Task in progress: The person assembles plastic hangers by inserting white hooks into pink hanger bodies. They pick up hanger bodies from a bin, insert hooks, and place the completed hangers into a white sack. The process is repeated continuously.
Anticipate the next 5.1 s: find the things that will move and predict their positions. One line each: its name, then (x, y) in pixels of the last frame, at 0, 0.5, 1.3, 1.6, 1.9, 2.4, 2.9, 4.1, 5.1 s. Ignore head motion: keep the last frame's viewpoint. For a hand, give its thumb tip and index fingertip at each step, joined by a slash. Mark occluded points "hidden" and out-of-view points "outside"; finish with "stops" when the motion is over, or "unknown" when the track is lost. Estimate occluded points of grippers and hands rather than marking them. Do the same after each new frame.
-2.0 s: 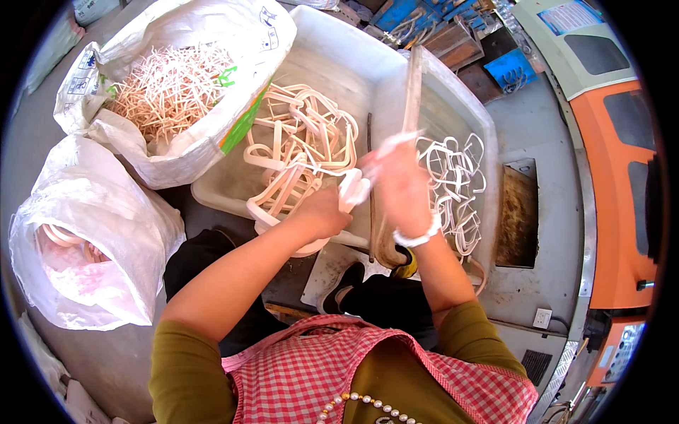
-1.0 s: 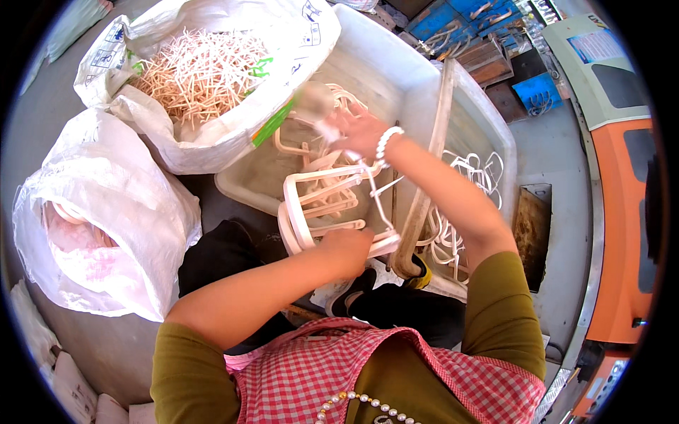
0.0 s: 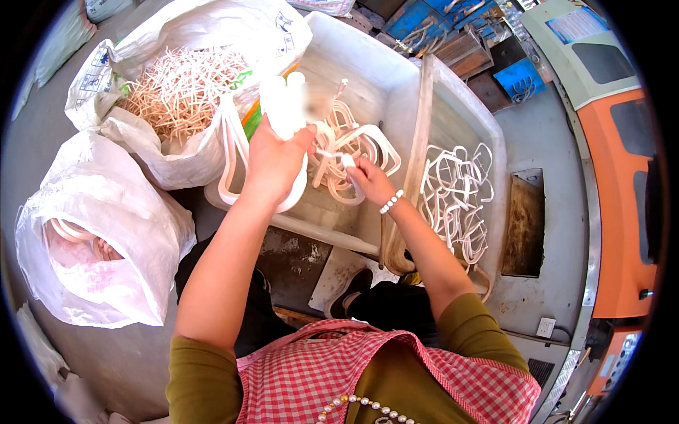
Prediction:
bundle of pale pink plastic handles: (271, 143) (286, 153) (340, 169) (344, 176) (305, 175) (285, 136) (294, 133) (326, 160) (340, 154)
pale pink curved plastic handle: (348, 180) (365, 191) (363, 178) hidden hidden hidden hidden hidden hidden
thin branched plastic sprue: hidden hidden hidden (424, 125) (473, 159) hidden hidden hidden hidden
pale pink curved plastic handle: hidden hidden hidden hidden hidden hidden (368, 156) (395, 161) (386, 166)
thin branched plastic sprue: hidden hidden hidden hidden hidden hidden hidden (371, 111) (439, 122)
left hand: (311, 129)/(299, 114) (327, 144)/(319, 131) (367, 176)/(367, 155) (373, 187)/(372, 165) (347, 183)/(340, 161) (303, 119)/(296, 108) (317, 126)/(306, 115) (353, 156)/(352, 147) (362, 171)/(363, 157)
right hand: (347, 170)/(347, 173) (356, 150)/(353, 156) (395, 143)/(366, 143) (418, 122)/(408, 119) (413, 168)/(420, 147) (349, 150)/(348, 147) (371, 185)/(375, 172) (411, 141)/(384, 151) (414, 121)/(410, 122)

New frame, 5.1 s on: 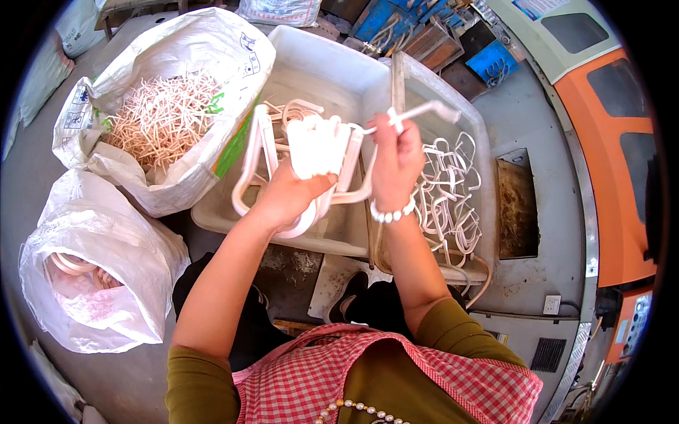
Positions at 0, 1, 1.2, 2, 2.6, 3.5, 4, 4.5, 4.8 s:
bundle of pale pink plastic handles: (310, 164) (304, 178) (312, 177) (311, 172) (293, 154) (298, 175) (315, 175) (331, 182) (335, 182)
yellow and black sponge cloth: (406, 264) (406, 264) (406, 264) (406, 264) (406, 264) (406, 264) (406, 264) (415, 255) (394, 238)
pale pink curved plastic handle: (355, 170) (360, 194) (368, 195) (368, 191) (350, 159) hidden hidden hidden hidden
thin branched plastic sprue: (401, 118) (390, 119) (397, 116) (391, 121) (587, 114) hidden hidden hidden hidden
left hand: (332, 178)/(333, 163) (326, 186)/(324, 172) (331, 188)/(329, 172) (327, 183)/(322, 159) (302, 146)/(300, 132) (272, 125)/(293, 122) (298, 119)/(316, 124) (327, 131)/(332, 135) (327, 133)/(333, 136)
right hand: (375, 121)/(373, 123) (375, 132)/(385, 139) (386, 125)/(405, 125) (391, 132)/(390, 119) (551, 85)/(534, 52) (405, 173)/(372, 168) (448, 244)/(447, 245) (421, 252)/(420, 256) (392, 237)/(400, 232)

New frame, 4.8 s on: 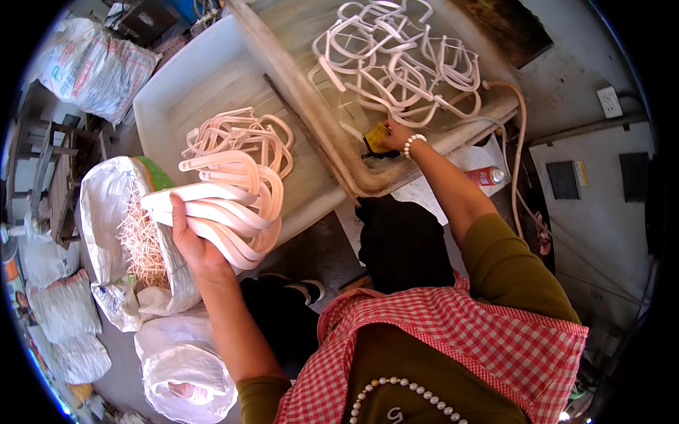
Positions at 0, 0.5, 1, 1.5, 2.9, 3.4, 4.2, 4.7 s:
bundle of pale pink plastic handles: (225, 207) (223, 211) (212, 200) (189, 212) (194, 221) (192, 213) (203, 214) (233, 204)
yellow and black sponge cloth: (379, 141) (373, 138) (397, 97) hidden (161, 213) (276, 135) (409, 155) (401, 164)
left hand: (173, 199)/(187, 182) (174, 198)/(188, 183) (177, 191)/(189, 177) (148, 204)/(159, 188) (136, 224)/(150, 194) (130, 233)/(143, 201) (154, 208)/(168, 191) (208, 184)/(218, 167)
right hand: (375, 142)/(383, 127) (368, 127)/(369, 134) (384, 71)/(380, 83) (376, 71)/(386, 71) (189, 211)/(171, 199) (287, 139)/(280, 127) (424, 172)/(425, 161) (229, 186)/(222, 154)

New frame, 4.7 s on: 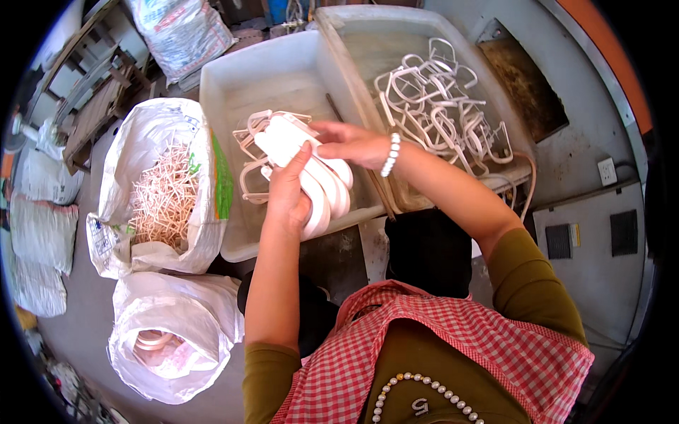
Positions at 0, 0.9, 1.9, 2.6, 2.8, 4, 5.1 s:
bundle of pale pink plastic handles: (308, 173) (265, 195) (314, 206) (312, 214) (306, 224) outside (159, 379)
white woven sack of pink handles: (175, 336) (175, 336) (175, 336) (175, 336) (175, 336) (184, 365) (178, 359)
left hand: (302, 144)/(305, 139) (247, 157)/(264, 158) (320, 245)/(358, 206) (305, 261)/(346, 218) (299, 273)/(342, 213) (120, 372)/(110, 359) (205, 318)/(202, 301)
right hand: (318, 153)/(308, 132) (361, 174)/(351, 164) (312, 184)/(303, 171) (299, 211)/(288, 206) (282, 208)/(270, 208) (240, 374)/(234, 377) (176, 339)/(171, 345)

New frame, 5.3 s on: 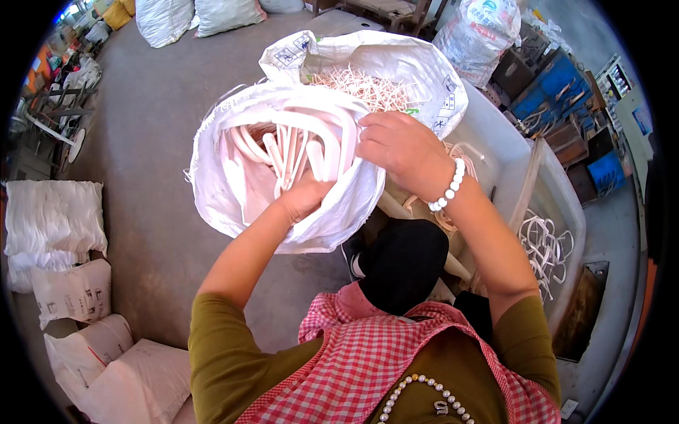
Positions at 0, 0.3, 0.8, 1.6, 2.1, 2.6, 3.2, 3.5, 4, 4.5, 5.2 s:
bundle of pale pink plastic handles: (310, 143) (307, 162) (310, 165) (295, 174) (316, 169) stops
white woven sack of pink handles: (286, 170) (283, 172) (285, 173) (281, 171) (286, 172) (283, 170) (279, 167) (283, 165) (277, 164) (270, 166) (276, 156)
left hand: (347, 179)/(353, 167) (348, 179)/(353, 174) (350, 182)/(349, 177) (346, 179)/(350, 166) (242, 193)/(219, 186) (244, 194)/(230, 200) (272, 162)/(265, 160) (280, 177)/(275, 175) (255, 154)/(238, 133) (233, 120)/(215, 115) (259, 210)/(238, 179)
right hand: (378, 154)/(367, 150) (392, 159)/(380, 156) (405, 154)/(387, 147) (393, 167)/(376, 162) (392, 165)/(376, 159) (387, 161)/(374, 159) (407, 160)/(394, 154) (406, 167)/(396, 161) (394, 174)/(382, 166) (397, 160)/(384, 153) (389, 182)/(379, 165)

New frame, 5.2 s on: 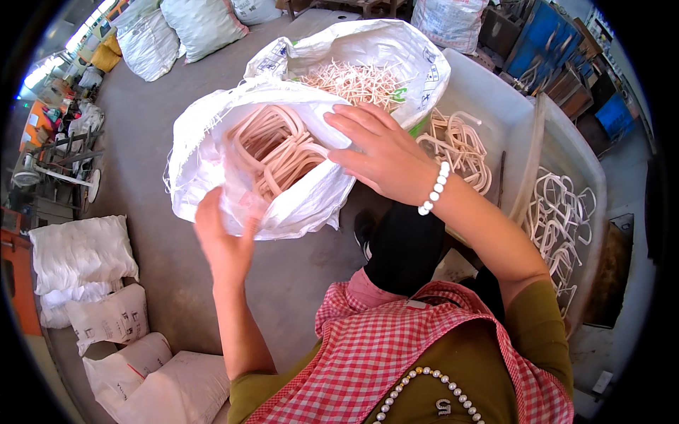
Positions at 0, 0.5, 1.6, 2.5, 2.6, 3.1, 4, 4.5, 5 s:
white woven sack of pink handles: (260, 161) (250, 137) (277, 160) stops
pale pink curved plastic handle: hidden hidden (496, 140) (448, 130) (454, 135) (483, 138) (478, 203) (472, 216) (473, 205)
pale pink curved plastic handle: hidden hidden hidden (437, 195) (447, 188) (514, 183) (491, 201) (495, 198) (533, 171)
left hand: (250, 210)/(226, 187) (204, 169)/(208, 162) (457, 153)/(457, 136) (446, 156)/(439, 144) (448, 153)/(440, 143) (471, 138)/(460, 138) (492, 172)/(493, 190) (492, 175)/(495, 190) (487, 193)/(484, 193)
right hand: (356, 163)/(340, 149) (340, 96)/(342, 93) (479, 162)/(478, 159) (439, 205)/(446, 196) (450, 196)/(453, 192) (522, 167)/(514, 166) (467, 223)/(475, 210) (489, 224)/(488, 213) (526, 191)/(524, 191)

